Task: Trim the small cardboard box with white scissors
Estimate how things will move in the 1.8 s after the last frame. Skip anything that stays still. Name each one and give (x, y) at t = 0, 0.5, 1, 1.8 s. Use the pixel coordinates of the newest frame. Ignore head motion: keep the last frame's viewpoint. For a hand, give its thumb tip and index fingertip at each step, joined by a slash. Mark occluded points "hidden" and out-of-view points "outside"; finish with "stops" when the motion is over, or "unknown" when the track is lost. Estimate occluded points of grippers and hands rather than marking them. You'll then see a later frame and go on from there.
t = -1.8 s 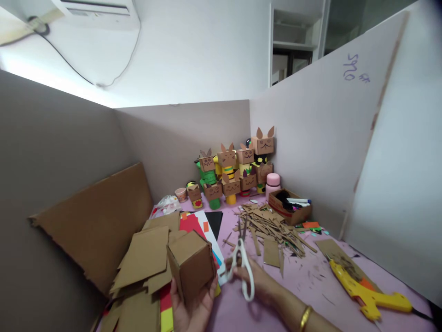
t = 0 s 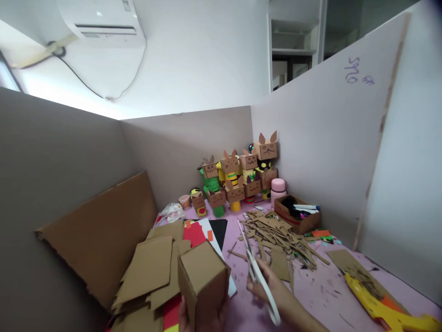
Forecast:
white scissors: (251, 261) (257, 288) stops
left hand: (186, 295)/(208, 281) (202, 300)/(203, 274) (207, 299)/(207, 276) (207, 298)/(202, 280)
right hand: (243, 285)/(243, 262) (261, 322)/(255, 289) (263, 317)/(257, 285) (268, 318)/(260, 283)

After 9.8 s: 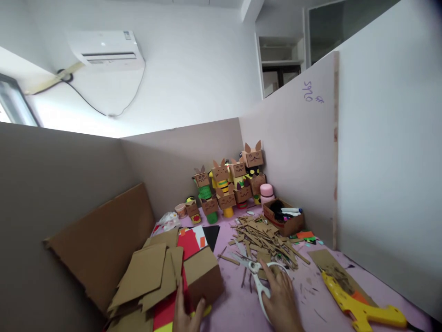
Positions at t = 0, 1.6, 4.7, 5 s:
small cardboard box: (202, 279) (196, 283) (239, 292) (240, 270)
white scissors: (254, 268) (263, 265) (273, 258) (274, 260)
left hand: (195, 293)/(181, 280) (201, 294)/(198, 254) (219, 287)/(224, 278) (226, 279)/(234, 268)
right hand: (268, 290)/(258, 263) (261, 279)/(267, 262) (265, 276)/(264, 265) (264, 277)/(266, 268)

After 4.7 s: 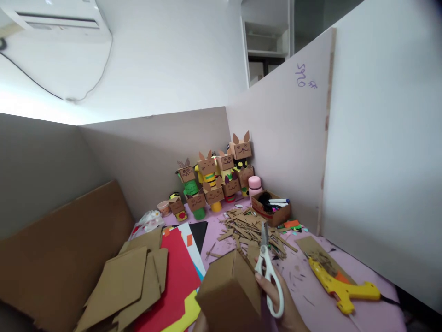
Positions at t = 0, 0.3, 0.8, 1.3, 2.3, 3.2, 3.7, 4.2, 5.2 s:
small cardboard box: (230, 294) (230, 269) (221, 289) (194, 276) (190, 279) (192, 279) (191, 279) (198, 281) (202, 281)
white scissors: (264, 253) (265, 255) (253, 262) (239, 276) (234, 283) (236, 282) (236, 282) (238, 281) (239, 280)
left hand: (209, 292)/(214, 280) (216, 281)/(224, 268) (207, 287)/(209, 276) (181, 286)/(180, 270) (172, 293)/(178, 275) (176, 294)/(180, 273) (178, 293)/(181, 273) (186, 294)/(187, 276) (189, 293)/(189, 278)
right hand: (258, 274)/(255, 261) (256, 274)/(257, 263) (244, 290)/(248, 265) (242, 308)/(239, 273) (243, 316)/(237, 284) (242, 315)/(236, 287) (242, 315)/(235, 292) (244, 312)/(240, 284) (246, 311)/(238, 289)

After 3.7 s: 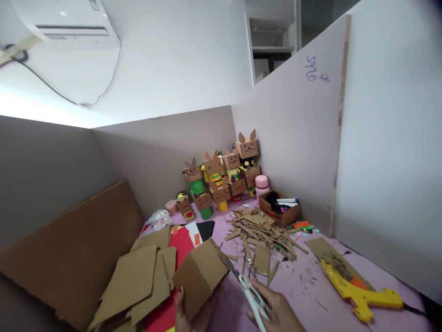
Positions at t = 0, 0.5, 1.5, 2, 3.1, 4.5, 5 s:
small cardboard box: (200, 277) (207, 279) (210, 279) (213, 282) hidden hidden (203, 270)
white scissors: (244, 282) (246, 280) (248, 280) (249, 276) (250, 275) (256, 263) (258, 264)
left hand: (188, 290)/(190, 271) (195, 291)/(196, 273) (199, 291)/(198, 276) (197, 297)/(191, 277) unknown
right hand: (251, 315)/(244, 291) (254, 313)/(248, 284) (256, 311)/(247, 289) (258, 307)/(251, 278) (257, 305)/(250, 279) (255, 287)/(253, 273) (267, 275)/(251, 275)

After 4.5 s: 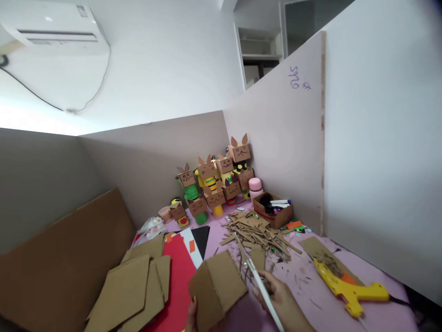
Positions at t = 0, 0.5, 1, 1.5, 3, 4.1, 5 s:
small cardboard box: hidden (198, 279) (192, 280) (202, 279) (233, 310) (201, 293) (200, 292)
white scissors: (251, 267) (252, 268) (239, 291) (247, 280) (265, 259) (241, 283) (242, 284)
right hand: (250, 292)/(249, 278) (261, 279)/(246, 281) (254, 300)/(241, 309) (252, 302)/(241, 293) (260, 282)/(258, 261) (251, 319)/(243, 283) (251, 319)/(243, 283)

